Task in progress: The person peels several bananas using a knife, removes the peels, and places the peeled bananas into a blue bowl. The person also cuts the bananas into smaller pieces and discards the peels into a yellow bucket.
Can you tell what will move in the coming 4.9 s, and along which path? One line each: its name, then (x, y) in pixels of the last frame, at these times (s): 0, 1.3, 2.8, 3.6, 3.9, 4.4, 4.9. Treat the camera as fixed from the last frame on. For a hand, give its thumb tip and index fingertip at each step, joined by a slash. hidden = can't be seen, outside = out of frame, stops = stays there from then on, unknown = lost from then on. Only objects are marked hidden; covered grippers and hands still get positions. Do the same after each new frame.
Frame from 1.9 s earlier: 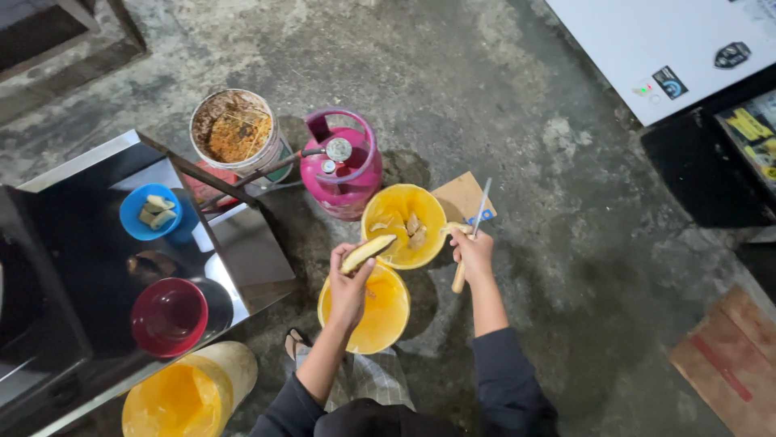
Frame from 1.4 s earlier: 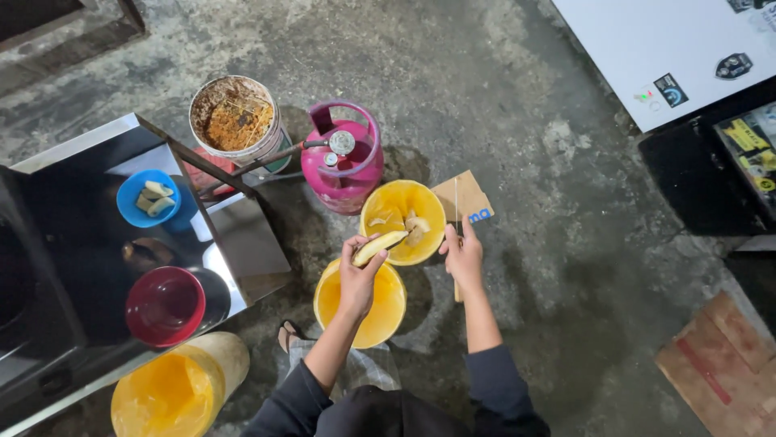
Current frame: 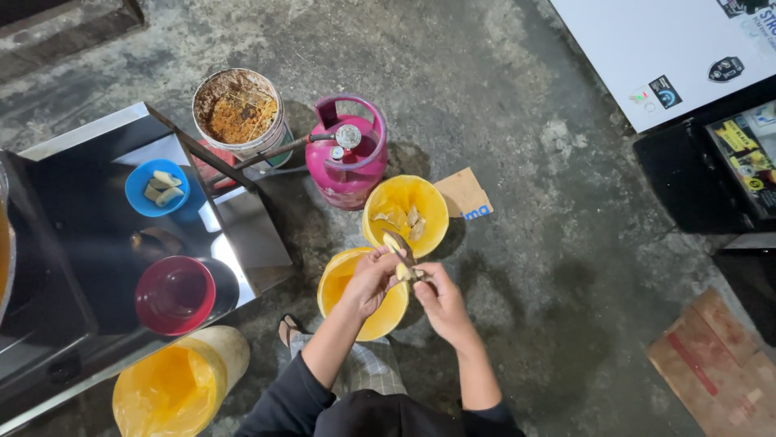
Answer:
wooden-handled knife: (410, 263) (425, 247) (399, 273) (430, 251) (463, 233) (448, 228) (388, 280)
partly peeled banana: (399, 255) (387, 276) (389, 253) (387, 269) (388, 283) (375, 256) (379, 252)
left hand: (405, 254)/(399, 251) (403, 290)/(391, 247) (383, 242)/(387, 230) (388, 256)/(394, 237) (387, 279)/(400, 250) (371, 247)/(383, 234) (377, 240)/(388, 236)
right hand: (415, 281)/(412, 269) (401, 253)/(406, 246) (403, 287)/(402, 257) (435, 270)/(428, 243) (466, 247)/(463, 224) (442, 237)/(446, 215) (392, 293)/(387, 262)

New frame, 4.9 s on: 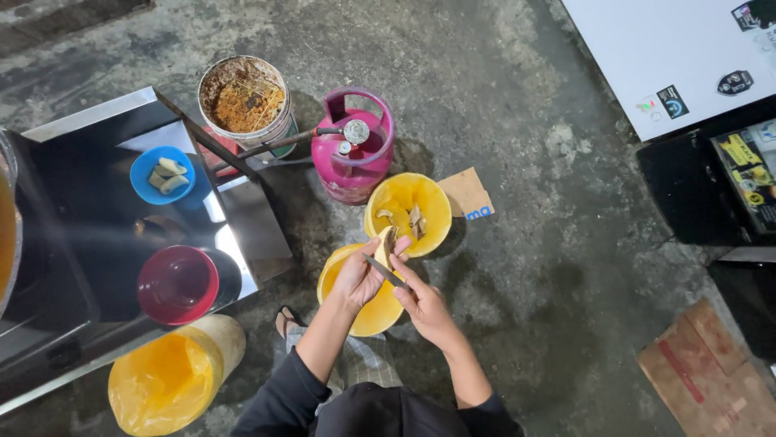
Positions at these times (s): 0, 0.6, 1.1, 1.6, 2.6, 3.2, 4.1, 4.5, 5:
wooden-handled knife: (393, 278) (455, 227) (440, 244) (288, 292) (210, 316) (227, 320) (249, 310) (268, 295) (218, 332)
partly peeled banana: (384, 249) (382, 257) (367, 253) (300, 250) (217, 274) (225, 290) (236, 294) (229, 295) (210, 304)
left hand: (383, 237)/(394, 233) (384, 245)/(394, 232) (362, 231)/(375, 222) (290, 226)/(305, 219) (209, 243)/(220, 244) (218, 259)/(230, 256) (223, 269)/(259, 267) (227, 292)/(255, 278) (181, 283)/(238, 280)
right hand: (396, 291)/(392, 260) (458, 246)/(449, 219) (435, 247)/(434, 221) (288, 310)/(299, 274) (209, 334)/(220, 294) (222, 321)/(236, 283) (244, 307)/(244, 275) (262, 308)/(277, 270) (209, 334)/(240, 289)

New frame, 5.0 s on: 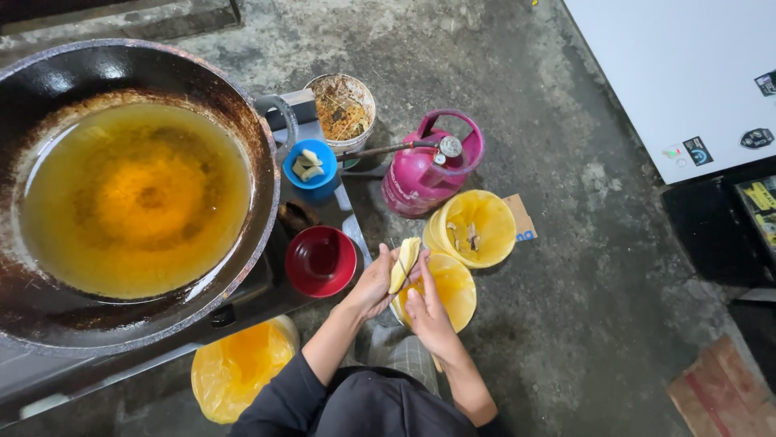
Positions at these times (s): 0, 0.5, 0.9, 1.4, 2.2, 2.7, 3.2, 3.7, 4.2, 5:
wooden-handled knife: (410, 289) (405, 280) (409, 290) (449, 300) (471, 281) (465, 279) (454, 255) (469, 267) (427, 280) (436, 290)
partly peeled banana: (404, 265) (406, 265) (395, 256) (412, 263) (447, 275) (437, 281) (435, 261) (425, 262) (424, 255) (432, 269)
left hand: (386, 243)/(423, 247) (403, 255)/(423, 255) (406, 254)/(405, 252) (416, 260)/(414, 250) (315, 167)/(309, 155) (314, 169)/(299, 158) (438, 270)/(446, 242) (427, 240)/(432, 241) (421, 237)/(431, 243) (428, 245)/(441, 252)
right hand: (410, 288)/(422, 256) (406, 288)/(420, 253) (407, 297)/(414, 258) (424, 276)/(432, 265) (455, 267)/(458, 274) (444, 269)/(444, 274) (436, 260)/(436, 255) (468, 270)/(463, 247) (429, 296)/(433, 264) (436, 298)/(439, 265)

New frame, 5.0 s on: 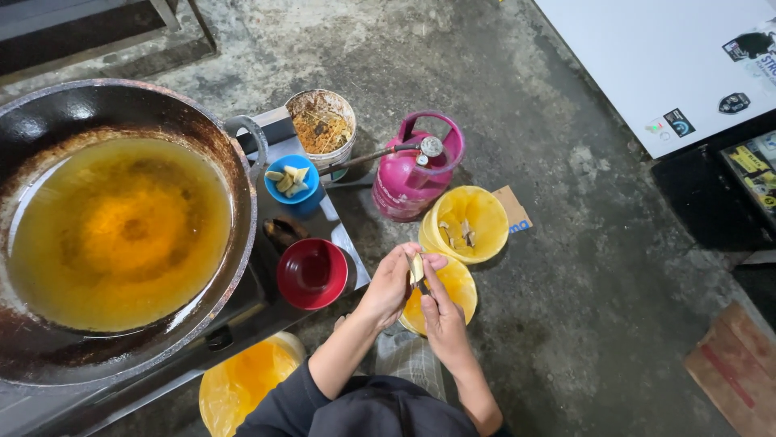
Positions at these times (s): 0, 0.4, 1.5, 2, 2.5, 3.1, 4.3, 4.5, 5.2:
wooden-handled knife: (423, 289) (425, 288) (444, 255) (453, 264) (458, 277) (461, 285) (527, 314) (539, 309) (572, 264)
partly peeled banana: (417, 268) (418, 274) (340, 219) (290, 178) stops
dark-skinned banana: (287, 228) (287, 228) (287, 228) (279, 227) (272, 226) (337, 210) (518, 272) (529, 259) (466, 205)
left hand: (410, 246)/(424, 251) (413, 252)/(431, 258) (340, 203)/(336, 196) (292, 199)/(280, 204) (297, 225)/(273, 209) (332, 210)/(325, 207) (514, 285)/(526, 262) (516, 267)/(521, 243) (453, 205)/(448, 191)
right hand: (424, 297)/(424, 264) (424, 295)/(427, 263) (448, 280)/(451, 252) (456, 283)/(462, 259) (458, 289)/(463, 267) (462, 285)/(461, 267) (533, 296)/(522, 267) (550, 288)/(541, 265) (587, 244)/(581, 235)

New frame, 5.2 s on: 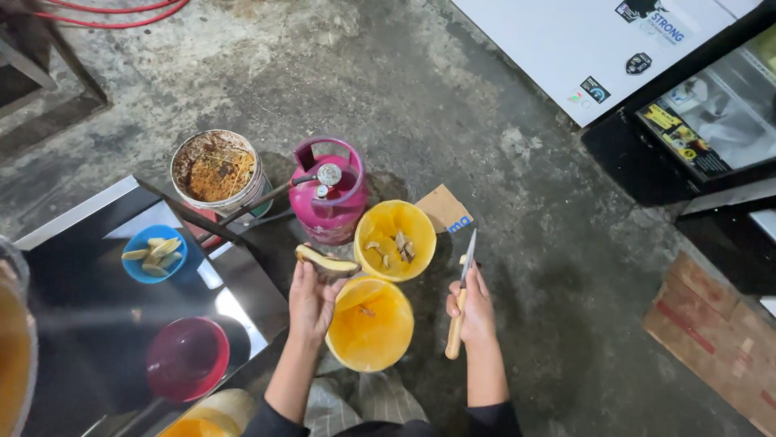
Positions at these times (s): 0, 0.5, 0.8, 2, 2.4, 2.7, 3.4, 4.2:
wooden-handled knife: (462, 291) (437, 262) (432, 256) (440, 286) (440, 292) (442, 298) (479, 256) (433, 278)
dark-skinned banana: (326, 260) (372, 268) (381, 249) (413, 252) (407, 255) (412, 261) (396, 308) (402, 270)
left hand: (311, 263)/(309, 244) (366, 264)/(363, 249) (375, 249)/(367, 238) (411, 258)/(396, 242) (399, 254)/(402, 239) (418, 270)/(422, 258) (399, 331)/(409, 288) (416, 292)/(398, 242)
right hand: (471, 269)/(469, 256) (435, 233)/(434, 232) (429, 229)/(428, 230) (447, 266)/(435, 260) (444, 269)/(432, 289) (441, 278)/(427, 289) (483, 237)/(476, 250) (407, 260)/(411, 257)

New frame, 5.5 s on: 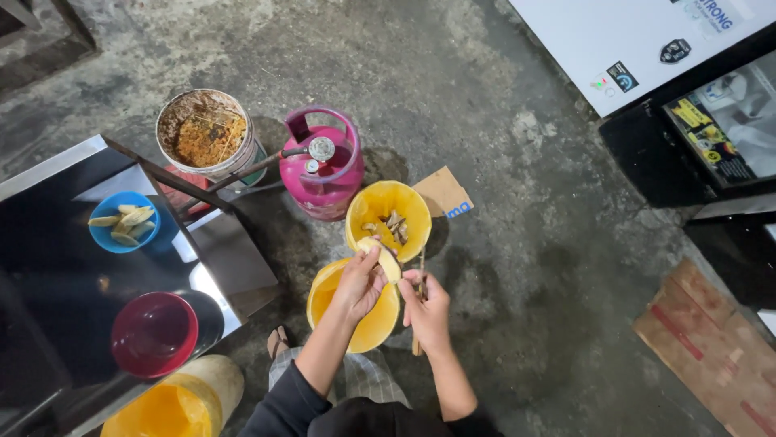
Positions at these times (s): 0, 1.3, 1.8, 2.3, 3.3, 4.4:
wooden-handled knife: (421, 297) (421, 283) (430, 284) (476, 280) (357, 317) (308, 341)
dark-skinned banana: (383, 257) (400, 272) (406, 279) (401, 302) (354, 274) (298, 311)
left hand: (377, 248)/(380, 239) (406, 271)/(397, 238) (407, 276)/(401, 243) (401, 294)/(407, 264) (357, 252)/(361, 244) (292, 284)/(307, 275)
right hand: (407, 282)/(408, 273) (416, 276)/(414, 285) (425, 278)/(423, 288) (465, 264)/(456, 270) (365, 328)/(362, 295) (301, 352)/(307, 312)

